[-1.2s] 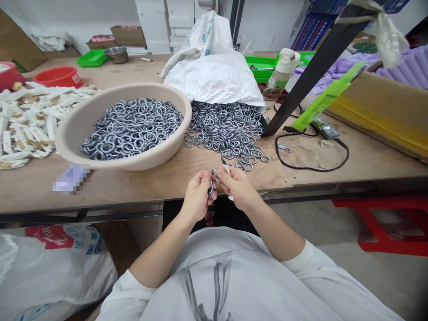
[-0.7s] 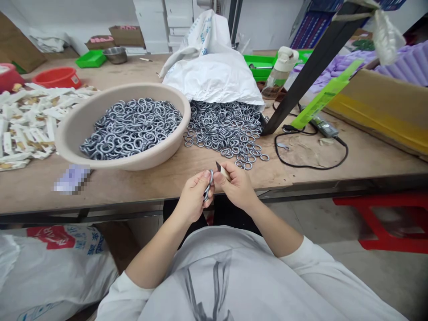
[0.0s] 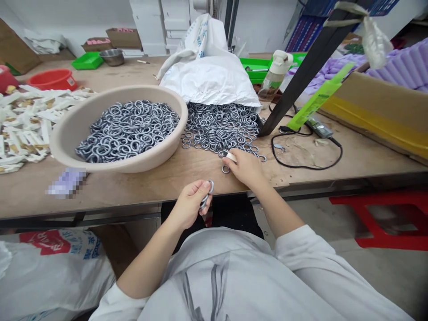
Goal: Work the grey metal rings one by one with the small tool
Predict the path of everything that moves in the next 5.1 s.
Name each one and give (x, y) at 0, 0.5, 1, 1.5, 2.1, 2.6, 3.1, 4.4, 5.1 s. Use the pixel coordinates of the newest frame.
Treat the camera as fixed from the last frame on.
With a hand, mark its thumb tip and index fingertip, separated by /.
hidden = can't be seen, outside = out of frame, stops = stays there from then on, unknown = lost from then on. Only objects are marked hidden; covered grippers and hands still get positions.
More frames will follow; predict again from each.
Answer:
small white-handled knife: (230, 156) (225, 161) (222, 163) (220, 170) (216, 185) (224, 163) (227, 171) (226, 159) (223, 173)
bunch of grey metal rings: (206, 195) (192, 185) (199, 193) (207, 185) (208, 192) (212, 203) (200, 194) (206, 196) (208, 195)
left hand: (215, 182)/(210, 195) (194, 165)/(197, 173) (208, 173)/(205, 181) (209, 173)/(210, 182) (210, 177)/(208, 189) (216, 186)/(211, 200) (206, 175)/(206, 180) (211, 181)/(208, 194) (215, 182)/(218, 190)
right hand: (223, 158)/(229, 160) (219, 166)/(223, 161) (219, 166)/(222, 163) (213, 171)/(215, 176) (213, 190)/(218, 198) (221, 165)/(226, 177) (216, 172)/(220, 182) (219, 161)/(222, 163) (212, 173)/(213, 181)

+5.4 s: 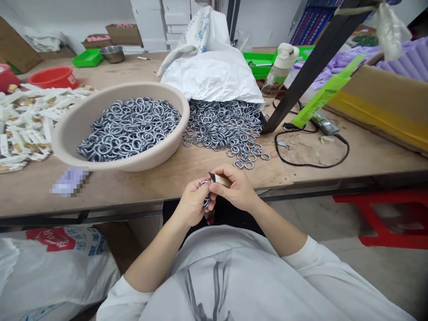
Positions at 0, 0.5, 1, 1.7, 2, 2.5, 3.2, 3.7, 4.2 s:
small white-handled knife: (218, 179) (215, 186) (230, 149) (220, 171) (220, 174) (218, 183) (229, 163) (225, 173) (219, 183)
left hand: (217, 179)/(212, 188) (215, 178)/(211, 186) (207, 178)/(208, 171) (217, 170)/(215, 183) (213, 169)/(212, 185) (218, 172)/(214, 188) (212, 169)/(209, 174) (221, 175)/(218, 185) (218, 175)/(214, 183)
right hand: (211, 183)/(211, 177) (211, 189)/(220, 194) (229, 151)/(231, 151) (210, 175)/(211, 171) (217, 174)/(218, 180) (213, 186)/(223, 194) (220, 165)/(224, 173) (212, 179)/(214, 174) (214, 189)/(221, 191)

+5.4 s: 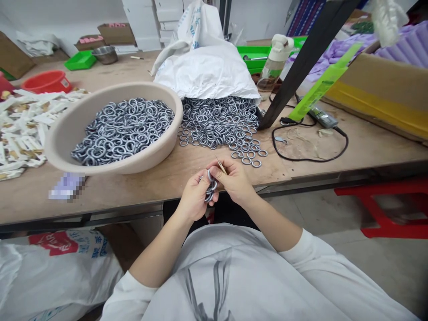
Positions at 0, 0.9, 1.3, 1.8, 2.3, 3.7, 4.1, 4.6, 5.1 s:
small white-handled knife: (222, 168) (221, 176) (219, 187) (231, 170) (203, 128) (230, 157) (215, 175) (220, 186) (216, 175)
bunch of grey metal rings: (210, 188) (207, 192) (209, 192) (191, 183) hidden hidden hidden hidden hidden
bunch of grey metal rings: hidden hidden hidden hidden hidden hidden (205, 172) (202, 182) (204, 185)
left hand: (215, 169)/(215, 177) (211, 175)/(211, 187) (212, 176)/(212, 188) (196, 169)/(198, 181) (134, 119)/(128, 118) (202, 150)/(200, 150) (205, 170)/(202, 176) (197, 173)/(205, 182) (202, 177)/(205, 193)
right hand: (208, 168)/(208, 169) (218, 179)/(224, 187) (216, 191)/(225, 199) (220, 174)/(224, 171) (188, 133)/(193, 133) (227, 159)/(221, 155) (203, 180)/(201, 173) (204, 188)/(207, 187) (208, 177)/(202, 179)

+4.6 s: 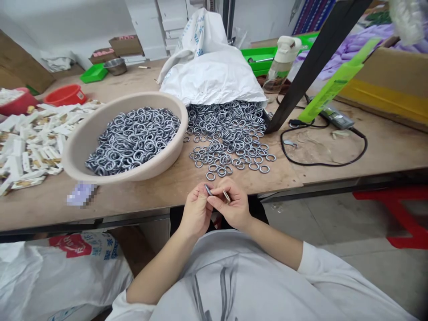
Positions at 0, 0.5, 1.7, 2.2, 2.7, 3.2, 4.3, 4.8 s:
small white-handled knife: (227, 195) (223, 183) (216, 178) (214, 184) (211, 186) (216, 165) (212, 187) (204, 187)
bunch of grey metal rings: (208, 191) (210, 194) (199, 194) (202, 194) (208, 203) (190, 198) (199, 195) (198, 198)
left hand: (203, 183)/(211, 190) (208, 186)/(211, 202) (195, 181)/(202, 186) (198, 185)/(203, 199) (209, 194)/(210, 209) (190, 180)/(196, 188) (202, 184)/(202, 198) (205, 192)/(205, 205)
right hand: (211, 197)/(214, 195) (214, 186)/(208, 187) (203, 180)/(206, 185) (207, 190)/(206, 189) (209, 187)/(220, 197) (207, 167)/(211, 174) (207, 189)/(213, 195) (202, 184)/(214, 196)

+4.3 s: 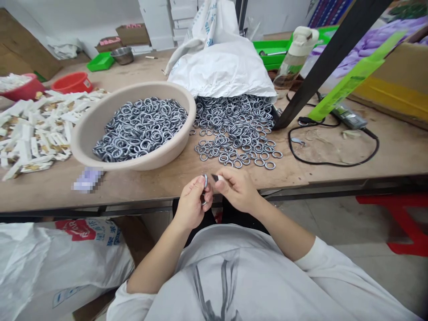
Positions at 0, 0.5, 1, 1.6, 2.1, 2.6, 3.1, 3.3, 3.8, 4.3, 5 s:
small white-handled knife: (217, 178) (209, 179) (207, 156) (215, 175) (210, 188) (201, 154) (213, 174) (213, 173) (204, 188) (210, 154) (220, 177)
bunch of grey metal rings: (204, 185) (203, 189) (185, 191) (204, 192) (205, 192) (199, 190) (203, 190) (198, 191) (199, 195) (193, 190) (200, 188)
left hand: (208, 175)/(207, 189) (211, 183)/(209, 196) (191, 178)/(194, 180) (208, 176)/(207, 189) (208, 175)/(207, 188) (202, 177)/(205, 179) (202, 172)/(205, 183) (198, 172)/(201, 187) (200, 174)/(201, 189) (194, 177)/(199, 177) (206, 176)/(207, 184)
right hand: (213, 180)/(217, 187) (208, 175)/(218, 188) (206, 158)/(206, 163) (211, 177)/(213, 184) (204, 192)/(220, 197) (202, 157)/(203, 152) (201, 177)/(205, 176) (206, 178)/(210, 182) (198, 193)/(211, 199) (213, 155)/(214, 154) (205, 184)/(212, 186)

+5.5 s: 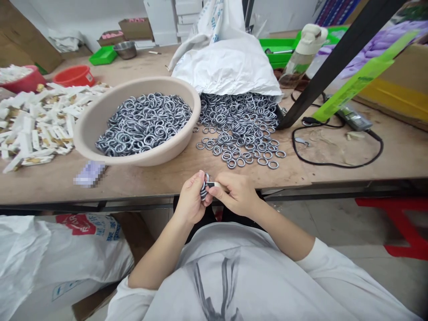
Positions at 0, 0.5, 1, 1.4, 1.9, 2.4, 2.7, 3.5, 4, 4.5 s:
small white-handled knife: (213, 184) (225, 159) (226, 151) (225, 160) (218, 178) (220, 176) (219, 187) (223, 185) (233, 152) (236, 161)
bunch of grey metal rings: (204, 190) (212, 201) (195, 189) (209, 183) (208, 189) (211, 194) (208, 189) (205, 189) (144, 116) hidden
left hand: (207, 169)/(208, 182) (216, 180)/(212, 194) (201, 173)/(195, 180) (218, 173)/(218, 181) (212, 171)/(212, 184) (218, 177)/(217, 191) (214, 171)/(213, 184) (212, 176)/(214, 185) (150, 112)/(142, 103) (220, 168)/(220, 169)
right hand: (211, 189)/(223, 194) (220, 160)/(228, 173) (219, 153)/(221, 158) (217, 165)/(224, 170) (217, 179)/(222, 188) (219, 174)/(229, 187) (215, 189)/(231, 195) (211, 192)/(212, 184) (227, 155)/(229, 153) (220, 161)/(221, 165)

